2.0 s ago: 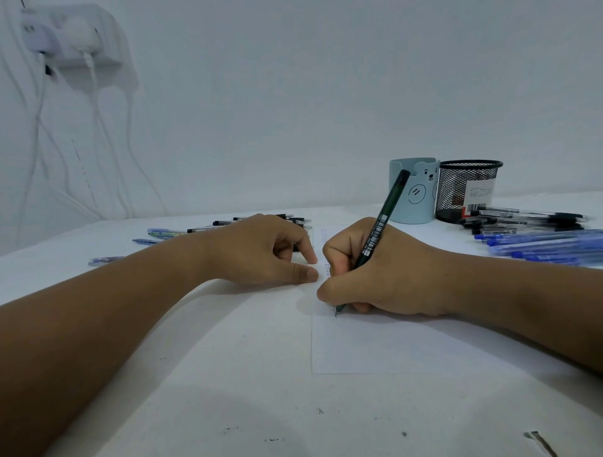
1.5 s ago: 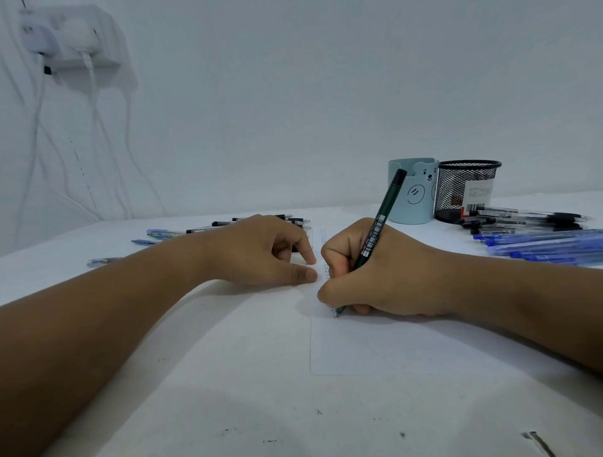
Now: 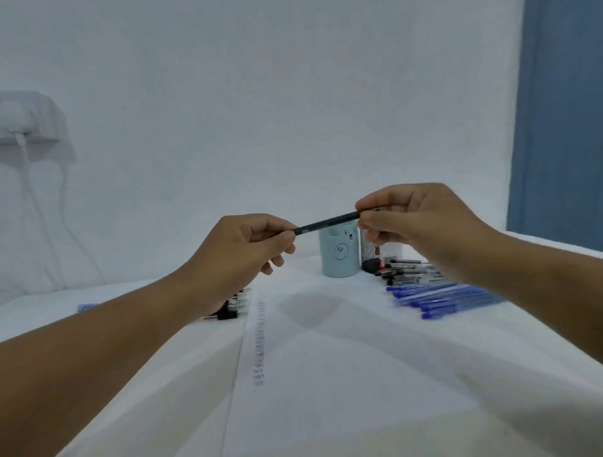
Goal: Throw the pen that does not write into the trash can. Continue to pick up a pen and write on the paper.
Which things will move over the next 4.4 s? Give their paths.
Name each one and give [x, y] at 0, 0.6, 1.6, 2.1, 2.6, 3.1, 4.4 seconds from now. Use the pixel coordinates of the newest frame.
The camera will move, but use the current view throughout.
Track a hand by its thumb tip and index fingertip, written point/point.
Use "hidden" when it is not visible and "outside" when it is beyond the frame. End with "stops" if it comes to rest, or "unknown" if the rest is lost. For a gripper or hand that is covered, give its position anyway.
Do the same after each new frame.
left hand: [289, 236]/[298, 234] outside outside outside outside [262, 291]/[270, 292] [213, 285]/[211, 288]

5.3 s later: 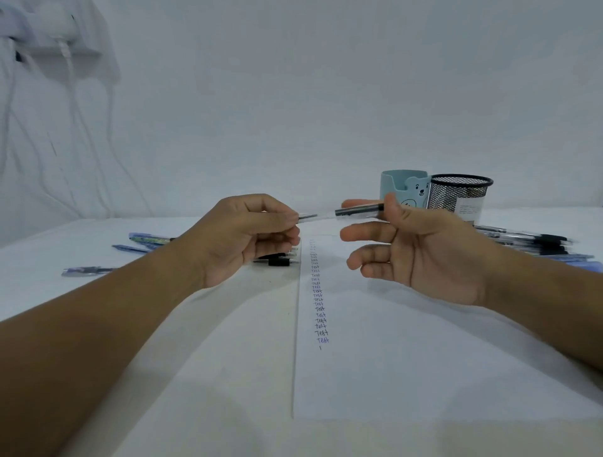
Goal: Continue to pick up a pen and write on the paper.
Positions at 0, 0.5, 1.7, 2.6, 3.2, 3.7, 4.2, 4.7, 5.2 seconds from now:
clear pen with black grip: [334, 213] [353, 235] [362, 265] [367, 265] [370, 264] [372, 264] [411, 194] [357, 241] [433, 208]
left hand: [293, 221]/[292, 223] [333, 247]/[324, 255] [311, 307]/[312, 296] [313, 313]/[311, 297] [308, 308]/[309, 299] [307, 309]/[309, 298] [310, 293]/[306, 296] [318, 281]/[313, 287] [328, 270]/[333, 277]
right hand: [381, 198]/[342, 210] [352, 227]/[348, 231] [299, 313]/[344, 316] [303, 313]/[349, 314] [309, 314]/[352, 314] [311, 313]/[355, 311] [363, 193]/[369, 233] [353, 246]/[359, 256] [447, 207]/[428, 206]

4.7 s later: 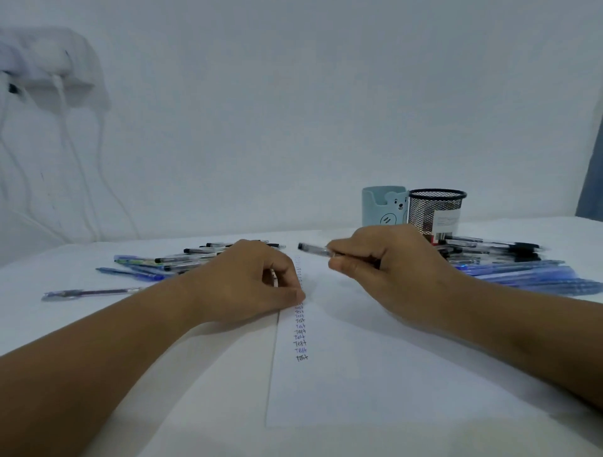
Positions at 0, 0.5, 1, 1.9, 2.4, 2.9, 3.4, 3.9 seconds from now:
clear pen with black grip: [337, 253] [411, 221] [471, 236] hidden hidden hidden hidden hidden
clear gel pen with purple ink: [96, 293] [96, 293] [96, 293] [96, 293] [88, 292] [193, 216] [296, 227] [306, 201]
left hand: [302, 294]/[296, 300] [310, 283]/[315, 289] [312, 286]/[322, 284] [188, 255]/[208, 260] [133, 297]/[144, 287] [224, 178]/[230, 180] [297, 257]/[292, 269] [298, 225]/[275, 264]
right hand: [334, 258]/[340, 268] [423, 219]/[406, 218] [489, 228]/[455, 230] [296, 292]/[288, 284] [237, 318]/[233, 326] [245, 265]/[251, 252] [301, 240]/[300, 250] [301, 215]/[308, 230]

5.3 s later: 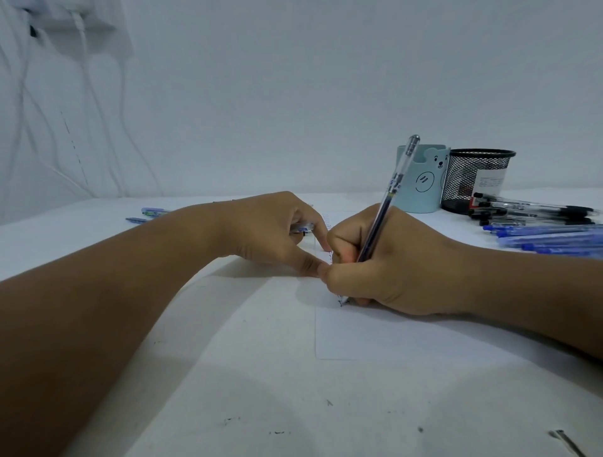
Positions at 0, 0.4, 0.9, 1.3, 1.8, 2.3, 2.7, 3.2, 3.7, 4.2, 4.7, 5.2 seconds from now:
clear gel pen with purple ink: [381, 220] [382, 222] [383, 222] [382, 220] [382, 219] [446, 164] [428, 172] [409, 181] [403, 154] [519, 200] [572, 255] [560, 250]
left hand: [337, 275]/[327, 263] [338, 278]/[329, 262] [340, 279]/[328, 265] [340, 278]/[327, 265] [341, 278]/[328, 262] [319, 226]/[329, 221] [336, 213]/[339, 216] [338, 214]/[343, 212] [377, 201]/[362, 174] [360, 237]/[372, 209] [346, 234]/[361, 203] [331, 233]/[348, 206]
right hand: [324, 277]/[367, 275] [323, 275]/[367, 275] [324, 277]/[369, 272] [327, 275]/[371, 270] [329, 272]/[378, 265] [379, 175]/[382, 190] [369, 173]/[377, 191] [355, 185]/[365, 198] [383, 142]/[372, 184] [510, 206]/[497, 200] [533, 233]/[503, 217] [566, 236]/[534, 240]

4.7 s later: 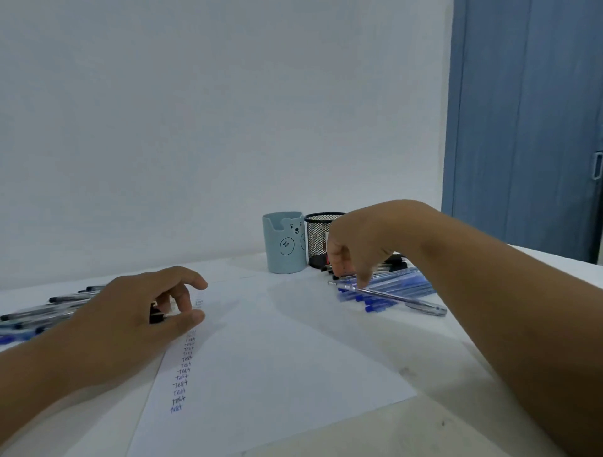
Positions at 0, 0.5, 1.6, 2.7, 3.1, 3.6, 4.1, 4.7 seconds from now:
clear pen with black grip: hidden hidden [115, 319] [191, 277] [187, 269] [208, 308] [222, 311] [218, 315]
left hand: [199, 316]/[208, 285] [187, 316]/[198, 288] [113, 330]/[115, 327] [125, 253]/[160, 262] [133, 228]/[166, 240] [172, 378]/[191, 349] stops
right hand: [360, 286]/[341, 274] [381, 285]/[362, 291] [193, 336]/[191, 334] [225, 282]/[220, 292] [215, 281]/[214, 284] [135, 380]/[177, 363] [170, 385]/[201, 375] [160, 386]/[194, 377]

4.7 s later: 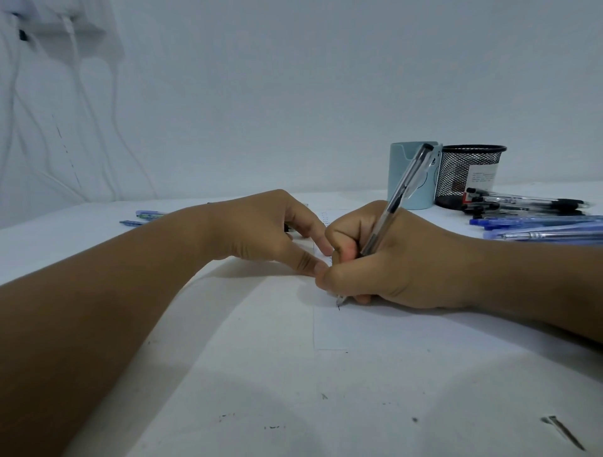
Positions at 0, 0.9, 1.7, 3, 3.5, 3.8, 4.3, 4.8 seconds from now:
clear pen with black grip: [386, 221] [385, 219] [410, 190] [513, 195] hidden hidden hidden hidden
clear pen with black grip: hidden hidden hidden hidden hidden hidden [232, 208] [230, 229]
left hand: [331, 274]/[337, 255] [332, 275]/[339, 254] [331, 277]/[336, 256] [336, 231]/[344, 229] [329, 229]/[338, 222] [287, 217]/[299, 204] [208, 225]/[214, 209] [187, 234]/[191, 220]
right hand: [324, 280]/[362, 275] [328, 281]/[372, 265] [341, 179]/[373, 228] [499, 188]/[488, 186] [514, 174]/[478, 177] [374, 214]/[358, 214] [335, 247]/[327, 250] [334, 248]/[325, 257]

